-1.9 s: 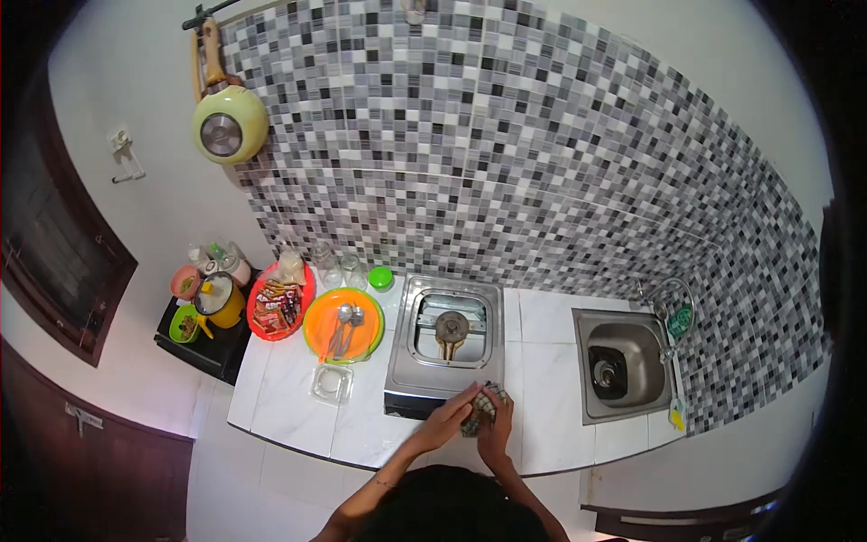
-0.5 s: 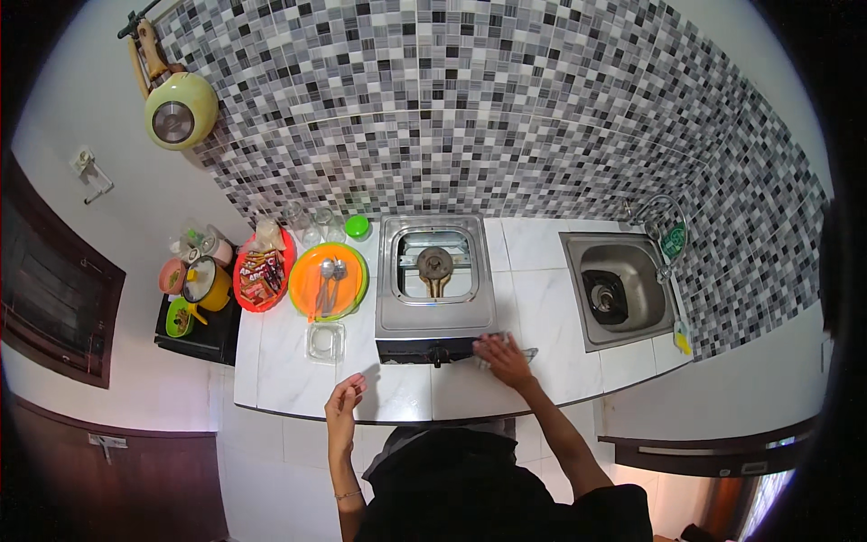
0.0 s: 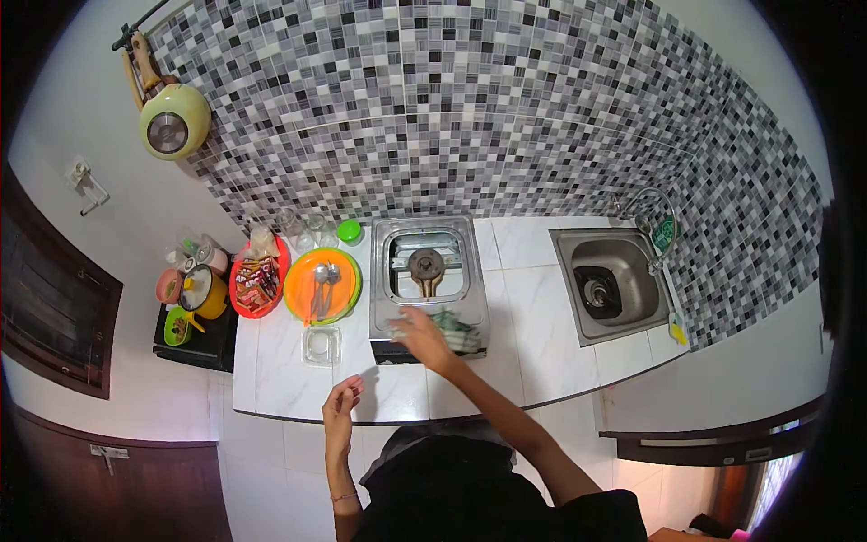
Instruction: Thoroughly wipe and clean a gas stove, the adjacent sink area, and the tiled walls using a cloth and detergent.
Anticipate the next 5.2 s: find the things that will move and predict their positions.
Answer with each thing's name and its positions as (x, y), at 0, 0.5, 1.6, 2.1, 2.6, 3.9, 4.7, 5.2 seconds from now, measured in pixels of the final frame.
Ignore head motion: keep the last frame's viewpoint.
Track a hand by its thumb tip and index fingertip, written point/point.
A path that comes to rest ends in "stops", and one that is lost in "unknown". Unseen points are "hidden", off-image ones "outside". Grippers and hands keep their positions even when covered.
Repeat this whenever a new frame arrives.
green checkered cloth: (452, 332) (497, 326) (379, 371) (392, 369) (371, 375) (523, 347) (488, 340) (516, 263)
left hand: (349, 386)/(357, 377) (342, 398)/(349, 389) (369, 405)/(373, 394) (340, 426)/(344, 414) (339, 425)/(343, 413) (423, 406)/(424, 398) (463, 416)/(448, 384) (456, 409)/(444, 383)
right hand: (407, 335)/(393, 321) (488, 313)/(487, 299) (379, 423)/(367, 398) (415, 398)/(401, 386) (383, 418)/(367, 394) (508, 377)/(510, 355) (485, 370)/(474, 353) (505, 283)/(506, 264)

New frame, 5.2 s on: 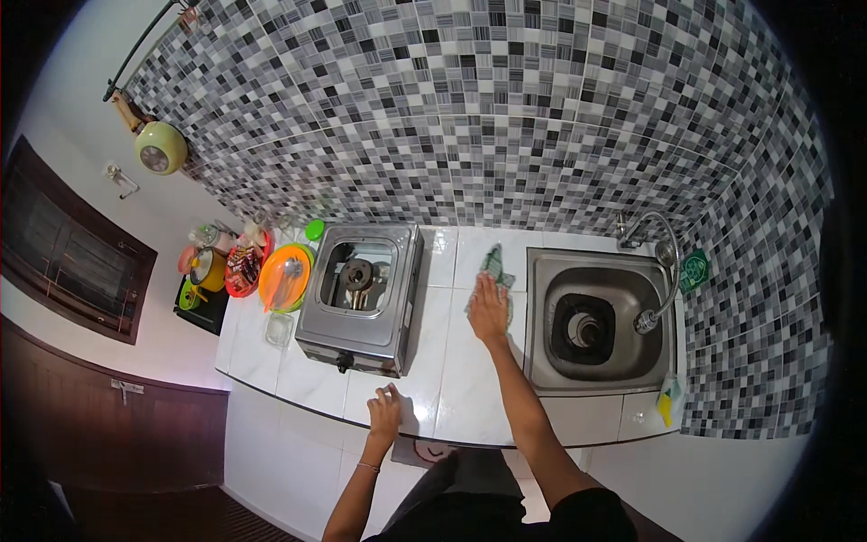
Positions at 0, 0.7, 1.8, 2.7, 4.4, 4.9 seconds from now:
green checkered cloth: (493, 278) (531, 379) (432, 330) (432, 251) (562, 388) (604, 397)
left hand: (394, 414)/(388, 387) (395, 406)/(392, 373) (469, 441)/(451, 426) (476, 451)/(451, 438) (464, 437)/(437, 418) (497, 433)/(488, 415)
right hand: (474, 299)/(481, 278) (518, 413)/(520, 391) (434, 363)/(421, 348) (419, 268)/(416, 255) (545, 415)/(548, 391) (599, 411)/(597, 394)

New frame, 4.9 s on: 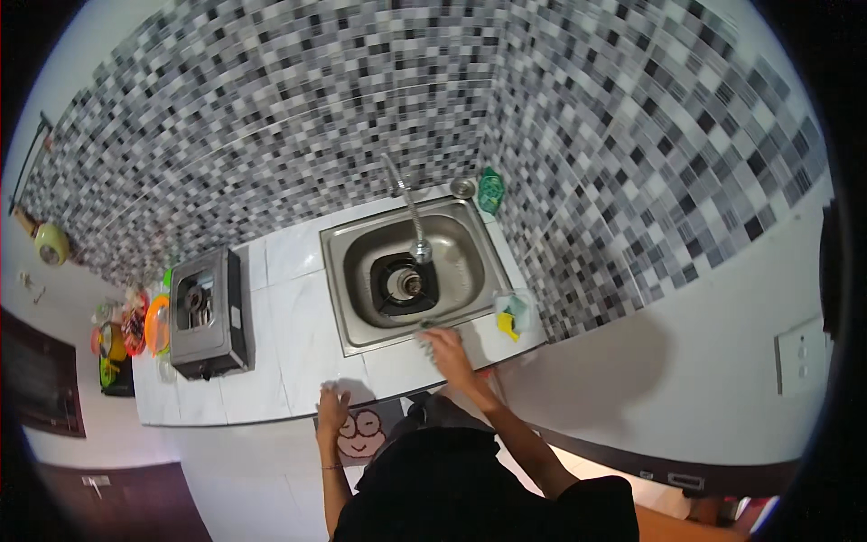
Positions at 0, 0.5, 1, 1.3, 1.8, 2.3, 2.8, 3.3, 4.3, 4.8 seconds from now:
green checkered cloth: (433, 336) (404, 341) (477, 357) (519, 326) (498, 262) (467, 278) (523, 311) (490, 299) (533, 314) (563, 359)
clear plastic tub with sponge and yellow brush: (511, 316) (511, 316) (507, 311) (490, 311) (414, 332) (402, 339) (417, 347) (403, 357) (475, 344) (519, 335)
left hand: (357, 401)/(347, 388) (481, 316)/(482, 319) (484, 309)/(480, 310) (462, 311)/(461, 310) (388, 346)/(384, 347) (376, 357)/(374, 358) (387, 359)/(385, 359) (377, 372)/(374, 369) (451, 350)/(449, 349) (504, 341)/(498, 340)
right hand: (437, 350)/(421, 335) (396, 371)/(394, 346) (459, 364)/(467, 343) (496, 342)/(508, 324) (483, 279)/(492, 259) (462, 286)/(451, 273) (509, 324)/(523, 306) (469, 300)/(470, 293) (562, 289)/(543, 287) (598, 335)/(584, 338)

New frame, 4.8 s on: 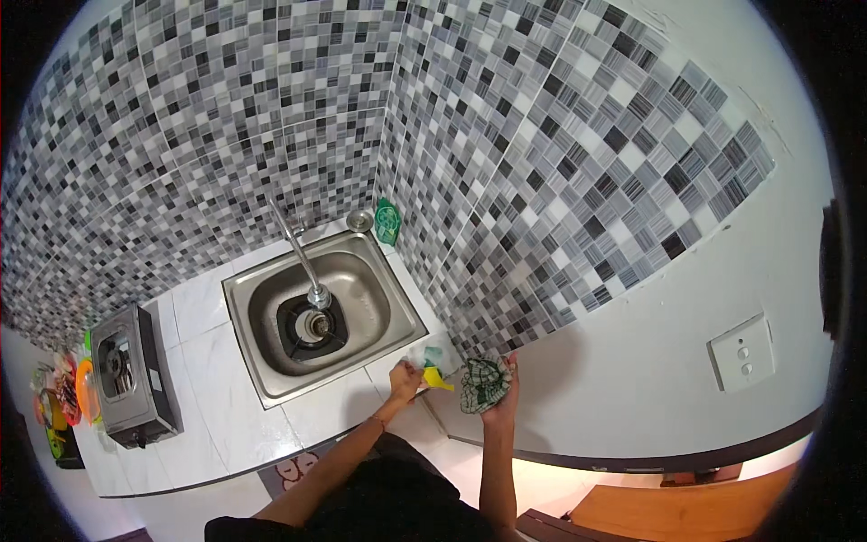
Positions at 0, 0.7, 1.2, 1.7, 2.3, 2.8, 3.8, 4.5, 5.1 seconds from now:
green checkered cloth: (482, 383) (397, 280) (391, 280) (394, 286) (392, 283) (395, 287) (373, 238) (373, 241) (274, 269)
green detergent pouch: (387, 222) (387, 222) (386, 221) (371, 219) (373, 236) (380, 243) (305, 344) (274, 352) (274, 325)
small round metal sink strainer: (359, 221) (359, 221) (359, 221) (342, 234) (351, 244) (361, 255) (300, 345) (270, 352) (262, 332)
left hand: (421, 369)/(415, 369) (370, 306)/(361, 297) (376, 227)/(363, 214) (365, 224)/(351, 229) (367, 238)/(361, 243) (365, 263)/(363, 261) (303, 367)/(303, 361) (273, 373)/(271, 370) (264, 351)/(263, 350)
right hand: (515, 354)/(500, 359) (385, 288)/(392, 280) (382, 293)/(388, 279) (383, 297)/(387, 283) (384, 297)/(385, 282) (381, 293)/(387, 281) (366, 243)/(367, 233) (358, 238)/(355, 226) (277, 283)/(267, 275)

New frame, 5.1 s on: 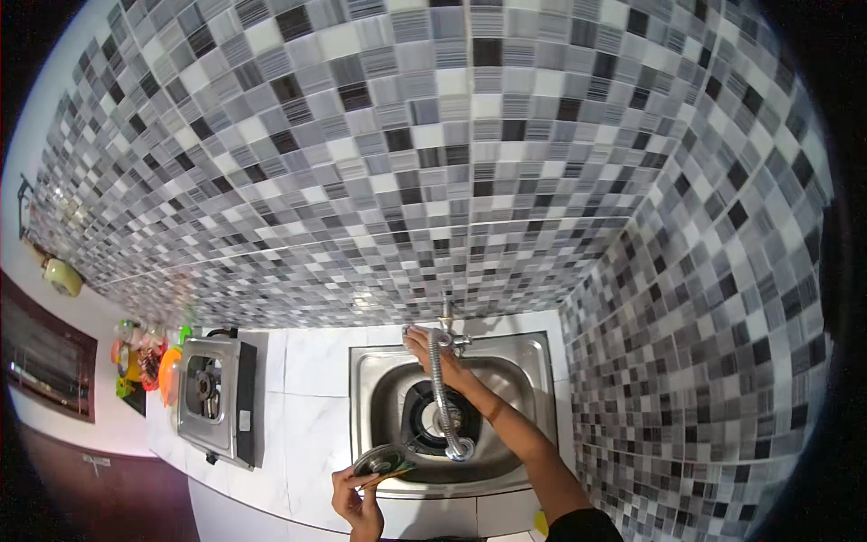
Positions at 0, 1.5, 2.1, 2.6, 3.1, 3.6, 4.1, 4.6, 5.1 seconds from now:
green checkered cloth: (419, 337) (393, 347) (493, 329) (549, 352) (538, 438) (481, 471) (489, 490) (490, 497) (494, 497)
green detergent pouch: (393, 473) (356, 477) (353, 482) (372, 505) outside outside (537, 399) (539, 313) (535, 317)
small round metal sink strainer: (378, 462) (342, 470) (334, 468) (353, 477) (375, 525) (440, 520) hidden hidden hidden
left hand: (374, 477)/(372, 477) (348, 484)/(344, 484) (335, 482)/(332, 482) (345, 489)/(339, 487) (364, 526)/(359, 522) (426, 521)/(416, 514) (528, 378)/(517, 379) (533, 299)/(521, 301) (531, 301)/(524, 302)
right hand: (418, 354)/(409, 343) (391, 361)/(379, 355) (486, 341)/(482, 328) (542, 361)/(552, 341) (535, 433)/(547, 423) (467, 476)/(472, 461) (476, 493)/(483, 480) stops

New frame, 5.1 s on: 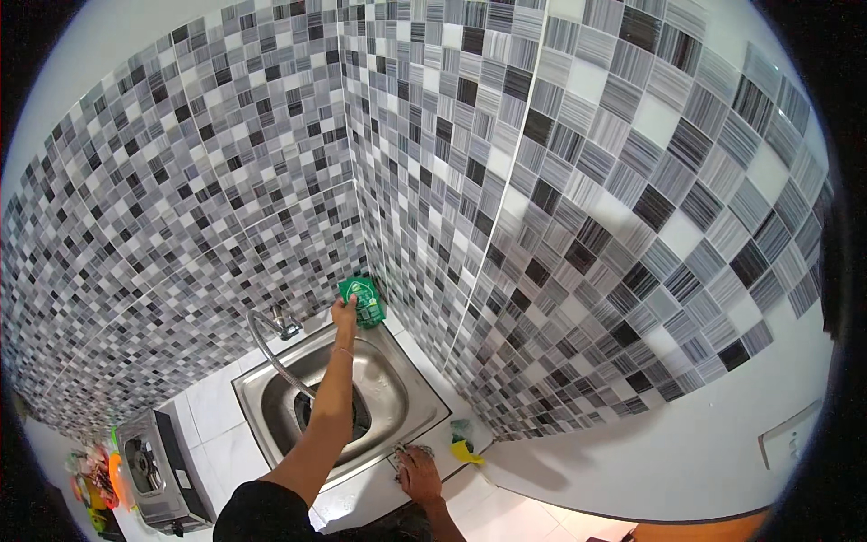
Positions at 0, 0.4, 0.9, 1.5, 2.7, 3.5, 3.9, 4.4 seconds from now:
green checkered cloth: (413, 458) (413, 458) (415, 458) (420, 421) (266, 404) (294, 449) (266, 455) (314, 529)
green detergent pouch: (363, 301) (343, 286) (355, 274) stops
left hand: (358, 292)/(354, 296) (338, 280)/(336, 286) (347, 276)/(342, 274) (395, 467)/(400, 459) (289, 519)/(293, 514) outside outside outside
right hand: (400, 467)/(397, 452) (401, 467)/(398, 451) (402, 468)/(399, 451) (408, 432)/(415, 415) (259, 414)/(247, 405) (285, 439)/(280, 439) (261, 474)/(245, 469) outside

